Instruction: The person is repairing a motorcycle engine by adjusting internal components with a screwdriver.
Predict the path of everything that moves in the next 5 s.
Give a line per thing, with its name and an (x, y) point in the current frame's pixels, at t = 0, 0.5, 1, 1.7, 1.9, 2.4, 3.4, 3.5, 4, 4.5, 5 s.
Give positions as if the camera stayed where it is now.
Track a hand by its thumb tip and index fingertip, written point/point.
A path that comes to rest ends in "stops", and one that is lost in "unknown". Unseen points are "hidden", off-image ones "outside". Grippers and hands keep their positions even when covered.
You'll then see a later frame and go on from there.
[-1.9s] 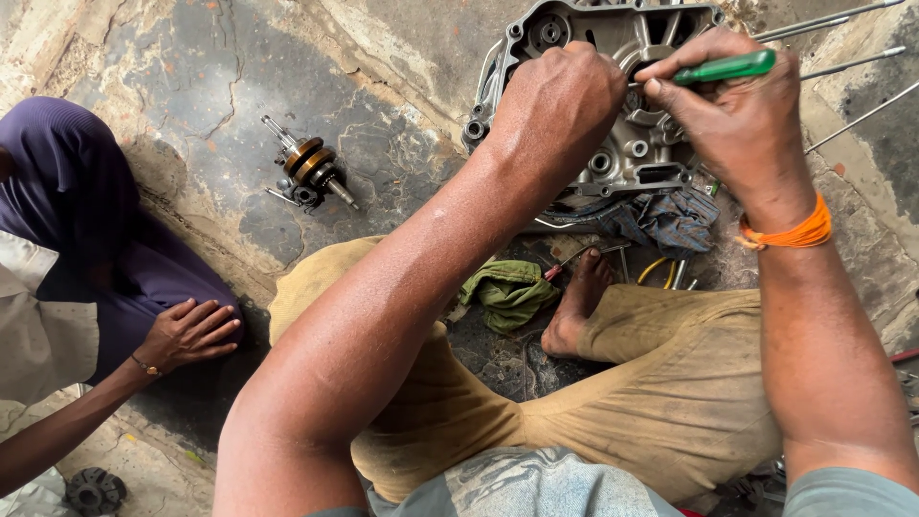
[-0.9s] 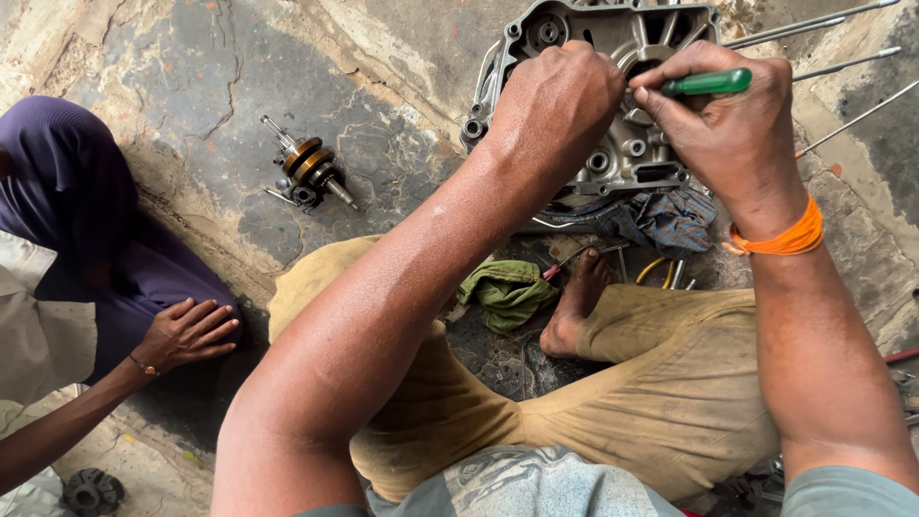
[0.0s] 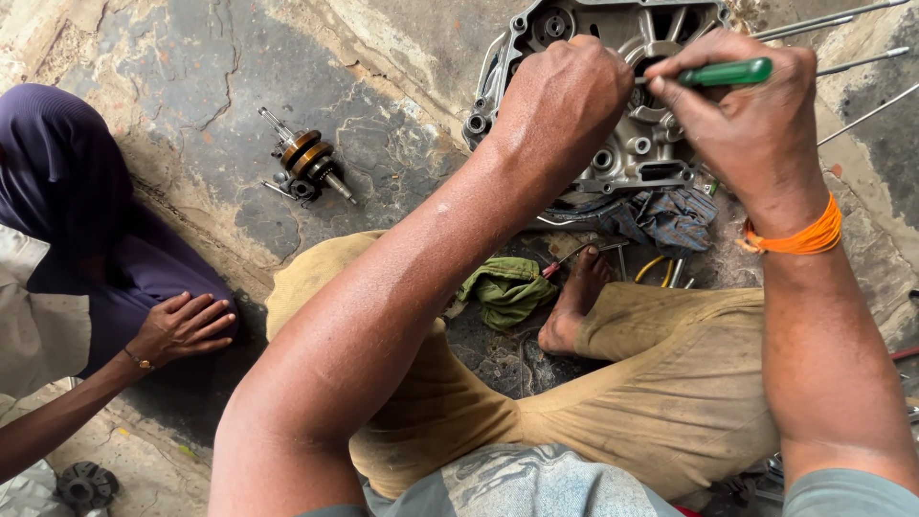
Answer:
green-handled screwdriver: (699, 76) (694, 76) (692, 77) (692, 82) (696, 80) (695, 83) (694, 87) (688, 87) (685, 88) stops
right hand: (661, 82)/(666, 80) (649, 83)/(656, 82) (652, 81)/(657, 79) (651, 85)/(655, 83) (654, 83)/(658, 82) (652, 84)/(656, 85) (648, 88)/(653, 87) stops

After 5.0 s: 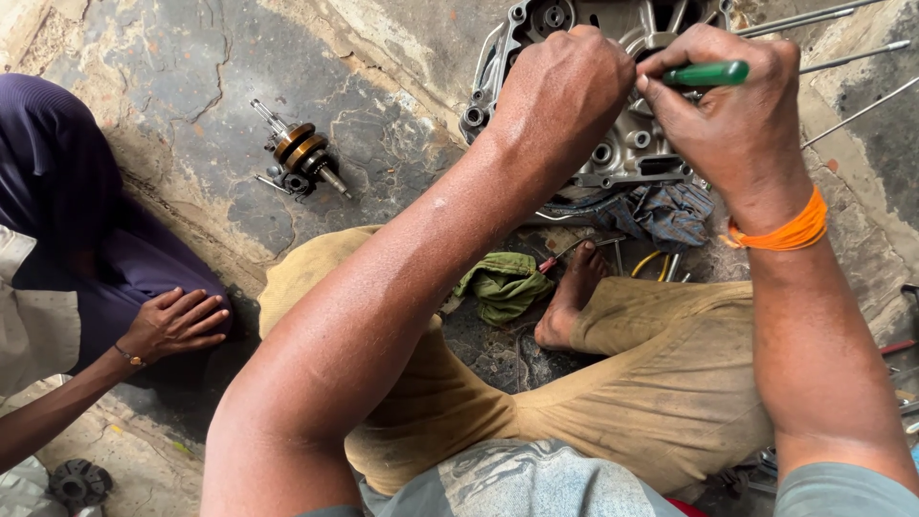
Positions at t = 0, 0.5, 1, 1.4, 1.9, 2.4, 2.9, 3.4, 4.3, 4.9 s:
green-handled screwdriver: (685, 76) (691, 75) (681, 92) (680, 98) (693, 89) (697, 89) (669, 115) (657, 141) (668, 124) (696, 68)
right hand: (648, 79)/(656, 80) (650, 75)/(658, 72) (646, 76)/(650, 74) (652, 75)/(654, 75) (646, 78)/(651, 83) (653, 75)/(661, 84) (639, 87)/(644, 89) (626, 106)/(631, 105) (640, 89)/(644, 95) (645, 63)/(657, 72)

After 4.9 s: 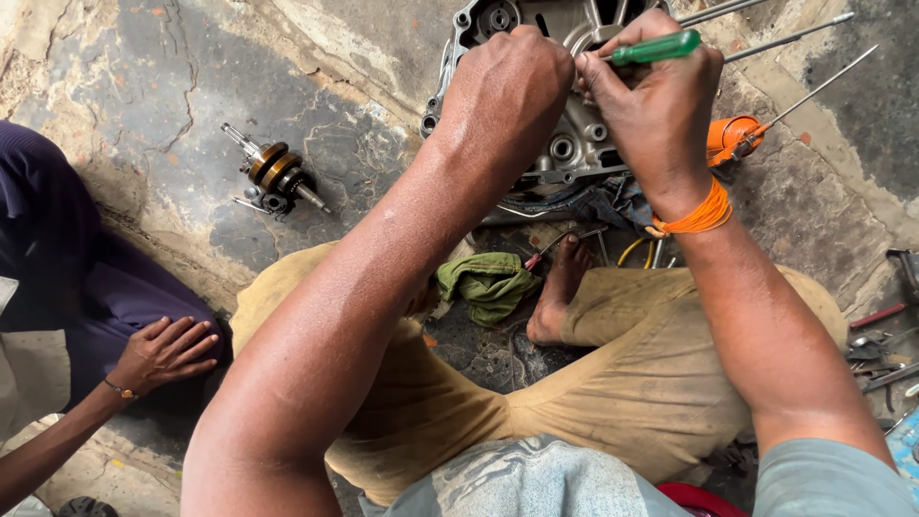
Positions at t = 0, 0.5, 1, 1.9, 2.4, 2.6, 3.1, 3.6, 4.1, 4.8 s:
green-handled screwdriver: (636, 53) (634, 48) (629, 64) (629, 79) (627, 76) (625, 80) (631, 69) (634, 68) (640, 60) (655, 54)
right hand: (588, 53)/(600, 60) (593, 46)/(598, 56) (589, 54)/(599, 63) (583, 71)/(591, 67) (583, 73)/(593, 69) (583, 74)/(593, 73) (583, 65)/(594, 72) (588, 63)/(601, 72) (590, 66)/(597, 67) (602, 69)/(615, 73)

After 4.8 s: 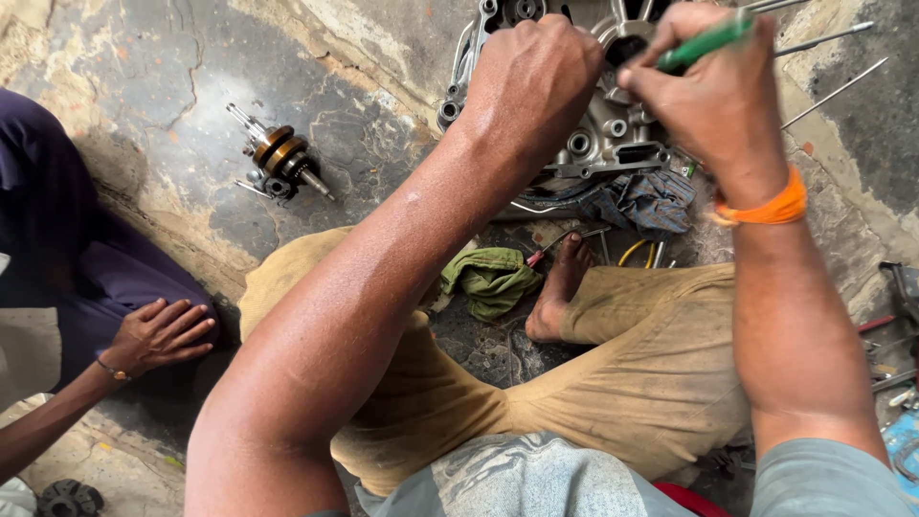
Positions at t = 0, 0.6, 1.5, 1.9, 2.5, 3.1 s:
green-handled screwdriver: (684, 53) (652, 229) (641, 249) (627, 251) (644, 229) (677, 171)
splined steel shaft: hidden hidden (592, 68) (586, 61) (601, 83) (614, 102)
left hand: (572, 68)/(562, 70) (592, 75)/(590, 62) (600, 61)/(582, 50) (601, 55)/(584, 45) (594, 55)/(579, 48) (600, 60)/(600, 56)
right hand: (629, 66)/(642, 70) (651, 259)/(655, 246) (660, 272)/(638, 249) (654, 273)/(622, 244) (636, 265)/(635, 247) (655, 179)/(658, 153)

